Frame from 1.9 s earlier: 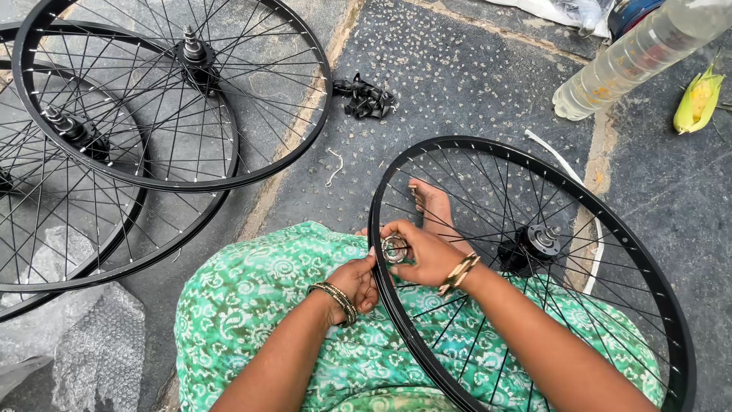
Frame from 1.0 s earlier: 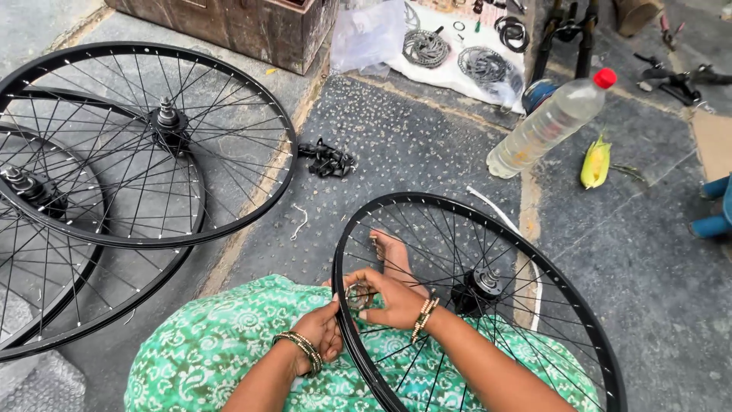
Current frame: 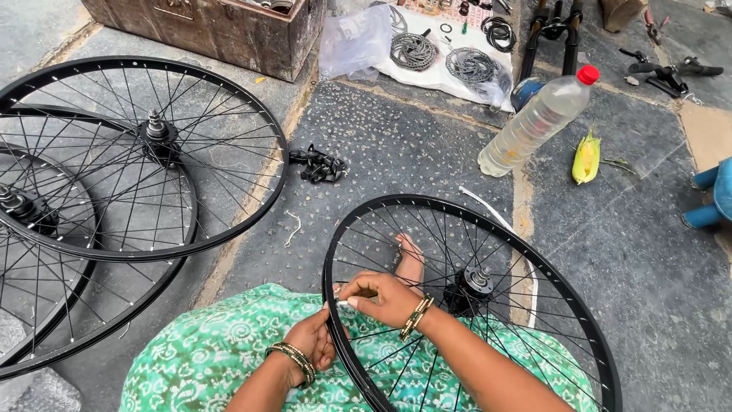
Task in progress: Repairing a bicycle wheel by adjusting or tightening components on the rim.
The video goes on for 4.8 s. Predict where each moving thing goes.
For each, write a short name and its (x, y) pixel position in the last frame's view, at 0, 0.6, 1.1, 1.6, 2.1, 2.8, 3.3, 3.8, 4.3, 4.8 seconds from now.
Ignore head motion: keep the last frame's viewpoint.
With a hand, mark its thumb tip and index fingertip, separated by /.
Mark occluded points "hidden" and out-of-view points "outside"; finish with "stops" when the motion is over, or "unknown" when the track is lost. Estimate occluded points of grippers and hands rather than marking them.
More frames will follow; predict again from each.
left hand: (324, 304)/(344, 336) (324, 304)/(335, 332) (317, 291)/(339, 297) (319, 299)/(336, 305) (317, 303)/(334, 304) (319, 302)/(338, 323) (320, 300)/(338, 331) stops
right hand: (351, 304)/(343, 299) (344, 307)/(341, 288) (344, 308)/(339, 290) (344, 308)/(341, 293) (344, 310)/(339, 294) (344, 310)/(339, 295) (346, 309)/(340, 293) (346, 309)/(339, 293) (344, 309)/(337, 292) (348, 311)/(334, 286)

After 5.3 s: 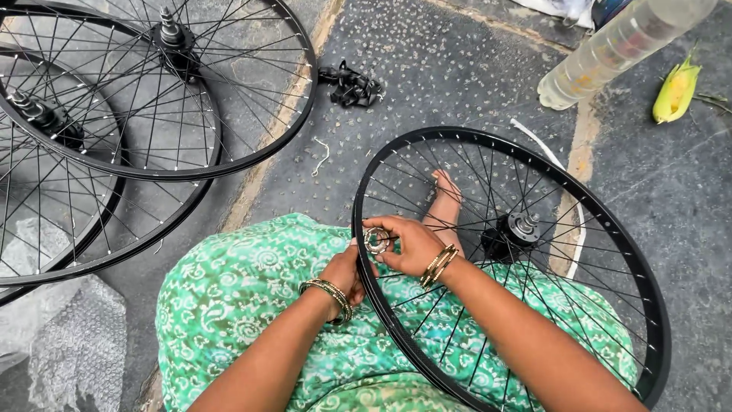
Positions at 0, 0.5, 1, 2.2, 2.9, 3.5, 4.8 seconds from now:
round metal spoke wrench: (377, 240) (375, 241) (375, 240) (376, 240) (385, 268) (377, 237) (376, 244)
left hand: (351, 239)/(372, 274) (352, 237)/(374, 274) (353, 238)/(371, 274) (354, 240)/(373, 273) (358, 235)/(366, 242) (359, 237)/(362, 226) (357, 230)/(366, 227)
right hand: (384, 256)/(366, 222) (387, 250)/(375, 236) (377, 246)/(374, 219) (381, 248)/(369, 228) (384, 279)/(383, 264) (380, 240)/(369, 231) (380, 259)/(368, 229)

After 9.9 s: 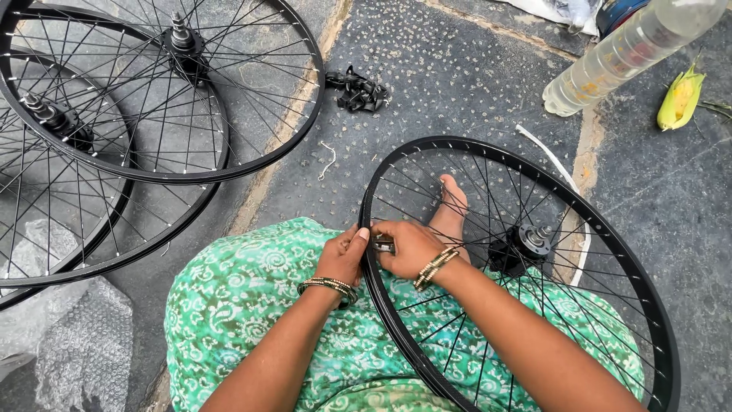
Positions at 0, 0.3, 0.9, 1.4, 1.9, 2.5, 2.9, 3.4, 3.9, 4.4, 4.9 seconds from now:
round metal spoke wrench: (384, 245) (385, 240) (385, 243) (385, 244) (383, 240) (407, 266) (390, 241) (385, 247) stops
left hand: (365, 230)/(375, 227) (366, 231)/(376, 226) (365, 232)/(372, 228) (366, 230)/(374, 233) (357, 221)/(368, 228) (373, 247)/(376, 263) (368, 237)/(379, 261) (369, 241)/(376, 263) (362, 228)/(366, 269) stops
right hand: (382, 254)/(373, 235) (394, 253)/(377, 226) (379, 258)/(381, 237) (382, 255)/(373, 231) (381, 248)/(381, 238) (404, 274)/(402, 257) (394, 244)/(389, 237) (384, 251)/(378, 240) (384, 255)/(381, 230) (398, 238)/(383, 238) (386, 261)/(382, 234)

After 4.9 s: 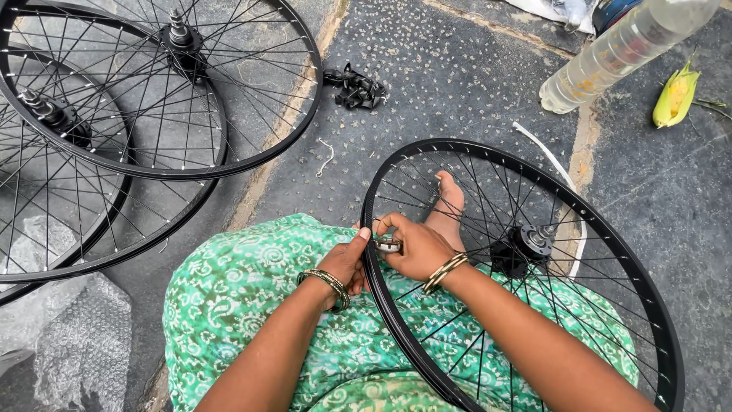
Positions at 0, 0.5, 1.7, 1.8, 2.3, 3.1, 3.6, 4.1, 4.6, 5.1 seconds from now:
round metal spoke wrench: (389, 245) (390, 244) (388, 245) (389, 244) (383, 258) (376, 235) (378, 242) (379, 238) (377, 244) (378, 247)
left hand: (364, 227)/(369, 270) (365, 229)/(370, 270) (363, 230)/(369, 274) (364, 230)/(369, 275) (344, 223)/(373, 256) (361, 235)/(368, 250) (361, 233)/(369, 254) (360, 234)/(370, 254) (356, 229)/(368, 254) (360, 226)/(363, 262)
right hand: (387, 258)/(382, 231) (390, 258)/(380, 240) (389, 257)/(377, 229) (394, 253)/(380, 228) (377, 268)/(379, 257) (378, 235)/(369, 230) (381, 245)/(368, 233) (386, 234)/(371, 230) (383, 249)/(371, 235) (386, 247)/(371, 229)

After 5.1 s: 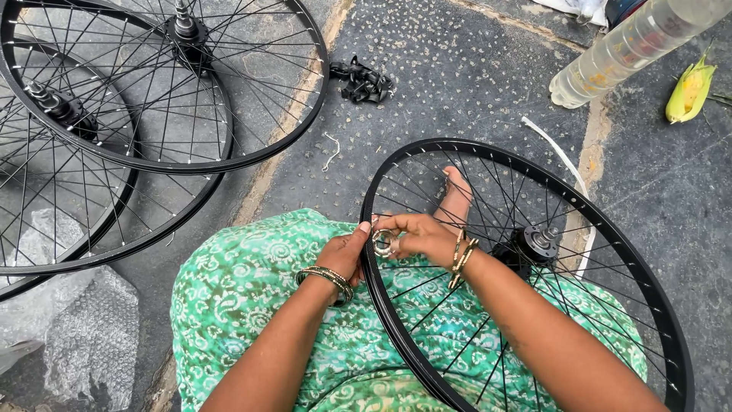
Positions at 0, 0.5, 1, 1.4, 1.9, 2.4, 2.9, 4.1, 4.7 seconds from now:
round metal spoke wrench: (384, 244) (386, 242) (386, 241) (383, 242) (383, 240) (415, 224) (417, 248) (383, 242) (384, 247)
left hand: (366, 222)/(369, 259) (365, 224)/(369, 260) (367, 224)/(370, 261) (366, 225)/(369, 261) (365, 225)/(369, 260) (365, 235)/(376, 246) (371, 277)/(370, 257) (367, 242)/(378, 257) (349, 233)/(374, 264)
right hand: (392, 244)/(377, 225) (378, 254)/(381, 228) (388, 249)/(384, 234) (389, 252)/(376, 222) (385, 244)/(380, 237) (414, 233)/(413, 218) (425, 257)/(411, 243) (385, 245)/(379, 235) (389, 257)/(377, 245)

